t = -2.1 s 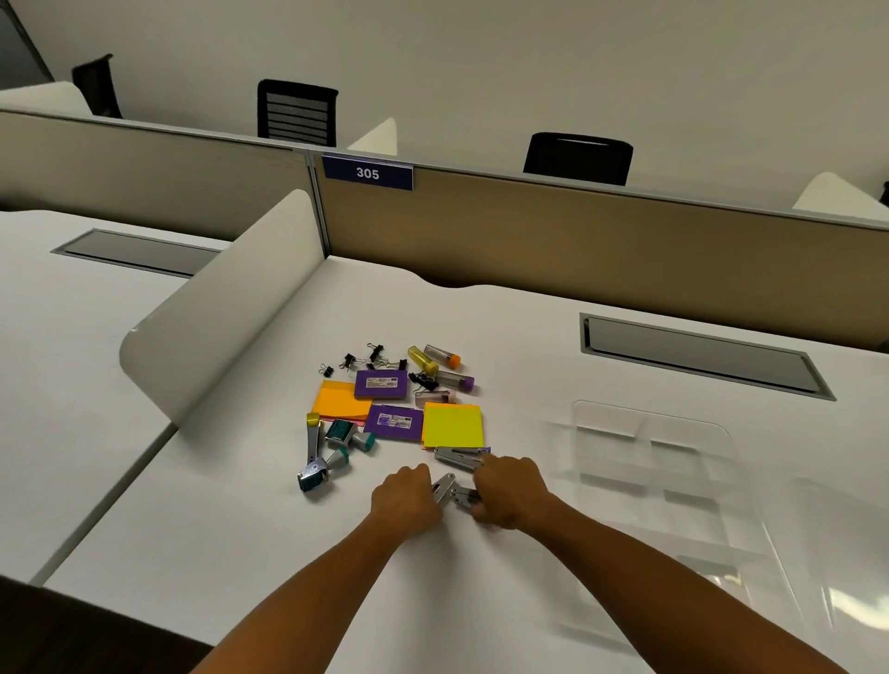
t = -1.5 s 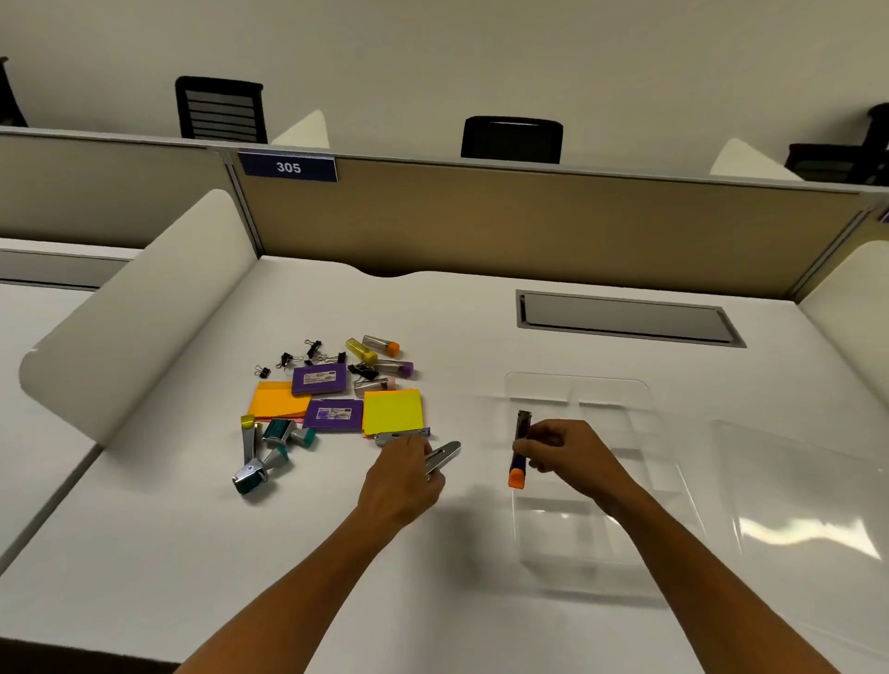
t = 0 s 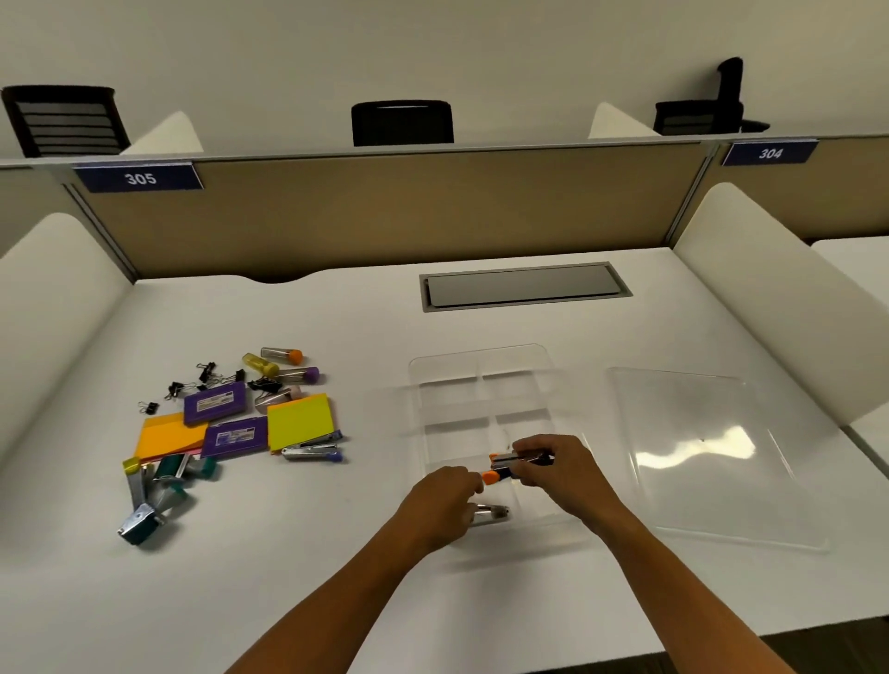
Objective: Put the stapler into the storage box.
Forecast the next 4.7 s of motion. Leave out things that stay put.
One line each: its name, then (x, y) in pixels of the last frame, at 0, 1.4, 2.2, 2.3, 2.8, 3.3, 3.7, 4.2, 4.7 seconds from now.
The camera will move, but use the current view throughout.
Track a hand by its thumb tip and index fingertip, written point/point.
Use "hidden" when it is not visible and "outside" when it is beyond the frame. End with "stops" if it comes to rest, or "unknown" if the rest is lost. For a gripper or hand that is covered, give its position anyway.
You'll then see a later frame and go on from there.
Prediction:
orange-tipped stapler: (511, 466) (455, 495) (459, 495) stops
yellow-tipped stapler: (485, 514) (465, 521) stops
yellow-tipped stapler: (136, 482) (136, 482) (136, 482) (136, 482) (136, 482) (137, 479) (138, 477) (126, 474) (144, 450)
pair of blue-tipped staplers: (314, 449) (314, 449) (314, 449) (314, 449) (314, 449) (314, 449) (321, 456) (333, 468) (370, 444)
left hand: (478, 499)/(482, 482) (409, 513)/(417, 502) (396, 513)/(400, 493) (391, 511)/(390, 484) (309, 502)/(294, 476) (161, 478)/(104, 455) (151, 474)/(114, 471) (143, 474)/(126, 485) (180, 451)/(139, 433)
right hand: (511, 468)/(513, 448) (476, 508)/(464, 490) (470, 493)/(463, 473) (458, 476)/(453, 458) (351, 457)/(349, 431) (305, 468)/(306, 421) (317, 469)/(325, 439) (330, 480)/(337, 454) (369, 457)/(368, 420)

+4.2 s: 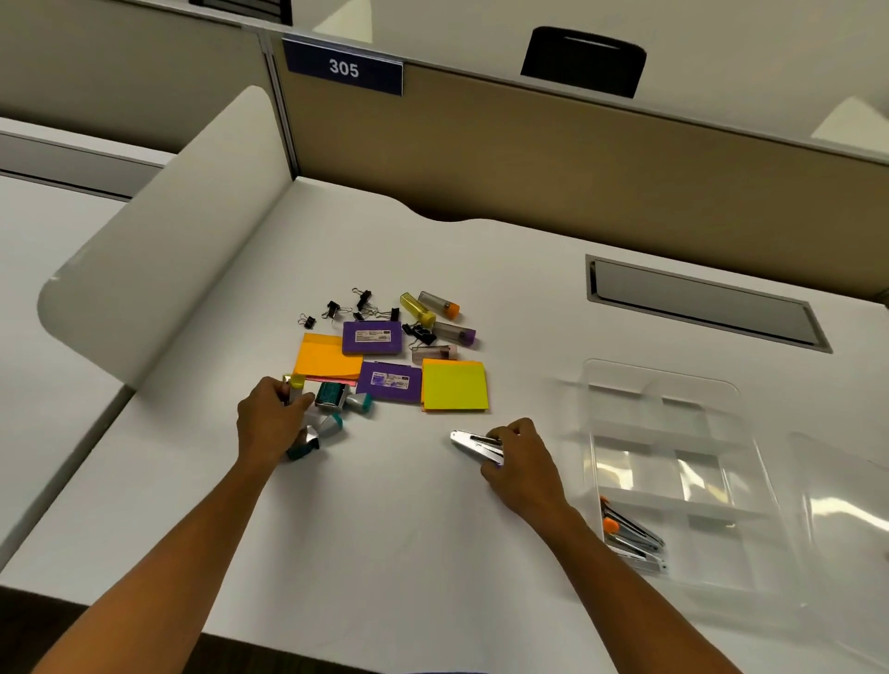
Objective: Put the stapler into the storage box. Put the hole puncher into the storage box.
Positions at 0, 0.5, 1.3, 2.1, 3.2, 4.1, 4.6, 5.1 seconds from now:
yellow-tipped stapler: (293, 389) (345, 388) (621, 506) (644, 553) (618, 557) (602, 554) stops
pair of blue-tipped staplers: (481, 446) (561, 453) (745, 498) (726, 510) (664, 498) (622, 526) stops
left hand: (309, 395)/(290, 399) (376, 399)/(339, 366) (625, 520)/(621, 491) (644, 562)/(648, 522) (616, 569)/(622, 526) (593, 519)/(583, 491) (494, 470)/(483, 453) (361, 454)/(337, 425)
right hand: (484, 462)/(491, 435) (566, 471)/(574, 430) (745, 505)/(766, 466) (724, 515)/(741, 475) (655, 520)/(664, 470) (621, 520)/(612, 480) (539, 483)/(532, 453) (422, 453)/(417, 422)

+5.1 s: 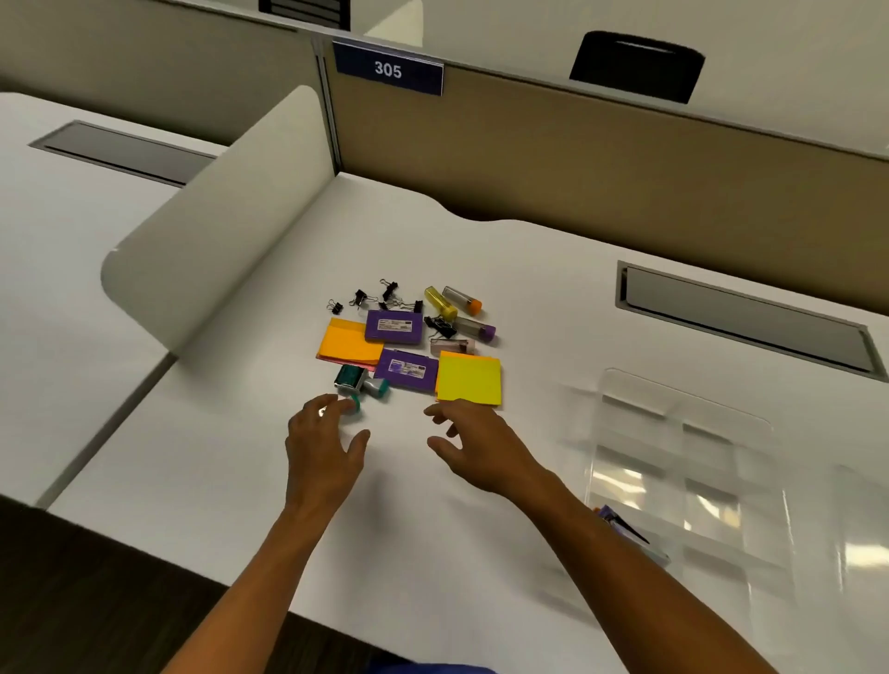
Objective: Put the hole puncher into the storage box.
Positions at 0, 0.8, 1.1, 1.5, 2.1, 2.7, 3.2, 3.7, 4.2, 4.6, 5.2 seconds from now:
teal and gray stamp-like puncher: (338, 407) (340, 415) (332, 408) (341, 398) (482, 442) (660, 498) (758, 548) (802, 567) (804, 615) (803, 611) (781, 607)
teal and gray stamp-like puncher: (360, 382) (359, 381) (363, 383) (399, 392) (583, 454) (734, 573) (713, 604) (726, 604) stops
left hand: (370, 434)/(350, 405) (353, 415)/(341, 403) (343, 411)/(333, 403) (348, 399)/(349, 388) (498, 443)/(494, 437) (657, 506)/(656, 470) (739, 556)/(734, 523) (782, 577)/(774, 540) (778, 604)/(770, 590) (780, 605)/(771, 581) (749, 576)/(747, 546)
right hand: (426, 438)/(425, 408) (369, 394)/(379, 377) (372, 395)/(384, 377) (411, 404)/(425, 386) (608, 483)/(619, 462) (772, 602)/(774, 571) (760, 617)/(752, 580) (775, 601)/(757, 581) (826, 598)/(812, 573) (815, 603)/(799, 578) (792, 589)/(774, 566)

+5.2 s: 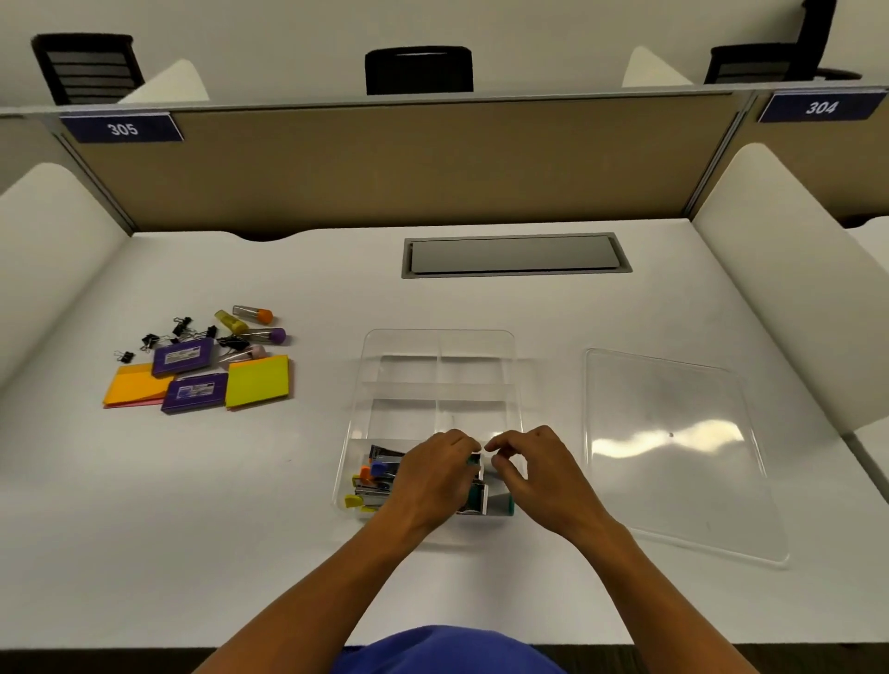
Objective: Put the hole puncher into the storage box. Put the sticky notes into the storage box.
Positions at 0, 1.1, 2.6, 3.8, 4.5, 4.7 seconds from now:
flat purple and gray case: (183, 357) (183, 357) (191, 349) (154, 345) (241, 334) (273, 335)
flat purple and gray case: (196, 392) (196, 392) (181, 392) (202, 379) (387, 367) (435, 369)
left hand: (478, 459)/(481, 436) (215, 418)/(197, 394) (189, 368)/(182, 342) (134, 353)/(132, 342) (229, 360)/(228, 321) (254, 360)/(260, 319)
right hand: (493, 454)/(487, 442) (255, 416)/(248, 403) (187, 409)/(188, 370) (212, 384)/(218, 363) (407, 351)/(410, 328) (451, 363)/(446, 334)

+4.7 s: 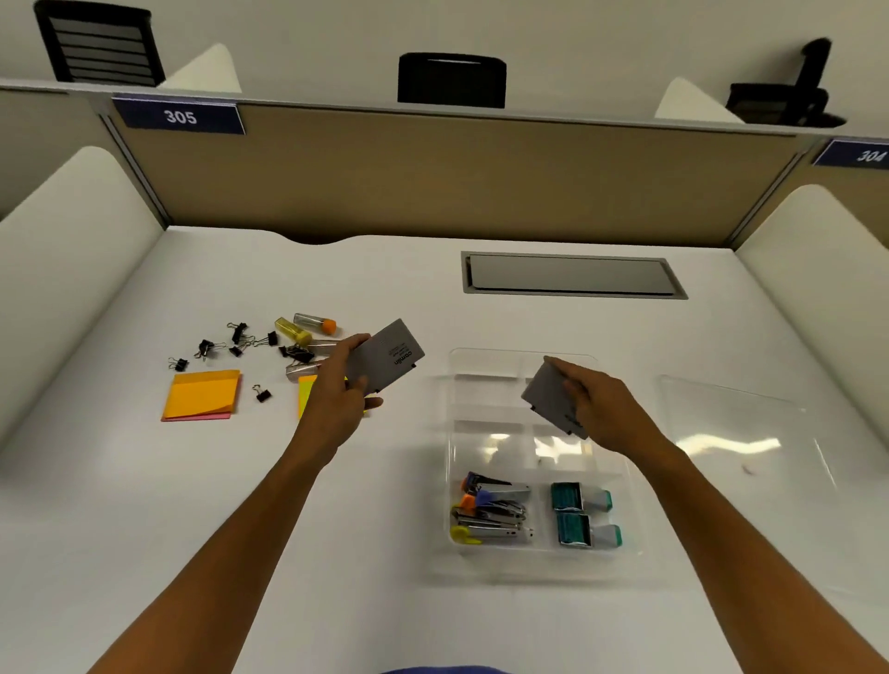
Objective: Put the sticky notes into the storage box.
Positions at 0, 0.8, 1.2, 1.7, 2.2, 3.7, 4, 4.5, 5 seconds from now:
flat purple and gray case: (383, 356) (454, 384) (493, 393) (551, 415) (578, 439) hidden (568, 453) stops
flat purple and gray case: (556, 399) (560, 452) (572, 457) (572, 457) (572, 457) hidden hidden hidden hidden
left hand: (362, 381)/(371, 338) (427, 401)/(442, 363) (468, 407)/(483, 371) (524, 422)/(533, 384) (489, 410)/(485, 383) (389, 420)/(385, 398) (325, 431)/(320, 406) (221, 432)/(215, 412) (209, 410)/(209, 381)
right hand: (565, 392)/(555, 361) (573, 446)/(542, 433) (562, 411)/(549, 403) (579, 412)/(573, 386) (600, 434)/(593, 414) (476, 399)/(469, 393) (405, 408)/(399, 392) (334, 412)/(342, 375) (322, 417)/(324, 362)

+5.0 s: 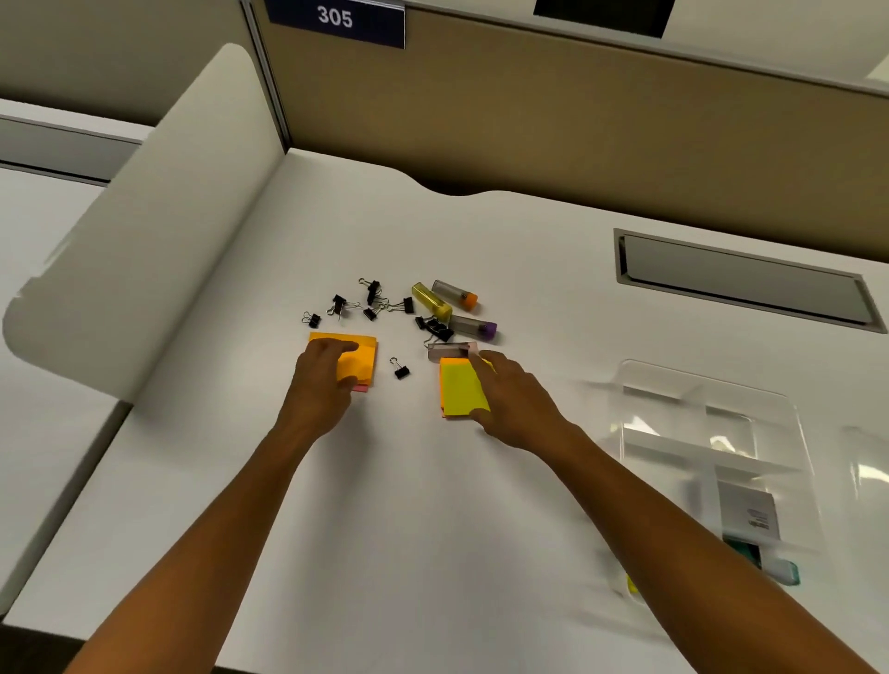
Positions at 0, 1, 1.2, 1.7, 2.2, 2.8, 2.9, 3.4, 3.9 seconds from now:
orange and pink sticky notes: (344, 360) (346, 365) (347, 365) (336, 370) (426, 409) (546, 445) (555, 450) (569, 445) (598, 443)
yellow-green sticky notes: (467, 388) (466, 391) (469, 395) (509, 405) (598, 414) (686, 457) (683, 467) (659, 480) (653, 485)
left hand: (349, 382)/(348, 348) (330, 361)/(333, 356) (331, 368)/(329, 359) (326, 376)/(313, 374) (428, 397)/(411, 378) (552, 431)/(525, 404) (561, 432)/(537, 409) (575, 430)/(543, 399) (602, 427)/(565, 392)
right hand: (470, 413)/(475, 350) (463, 421)/(480, 360) (470, 406)/(483, 366) (513, 407)/(519, 389) (615, 409)/(613, 385) (691, 452)/(678, 417) (686, 459)/(671, 424) (666, 473)/(644, 449) (663, 455)/(640, 436)

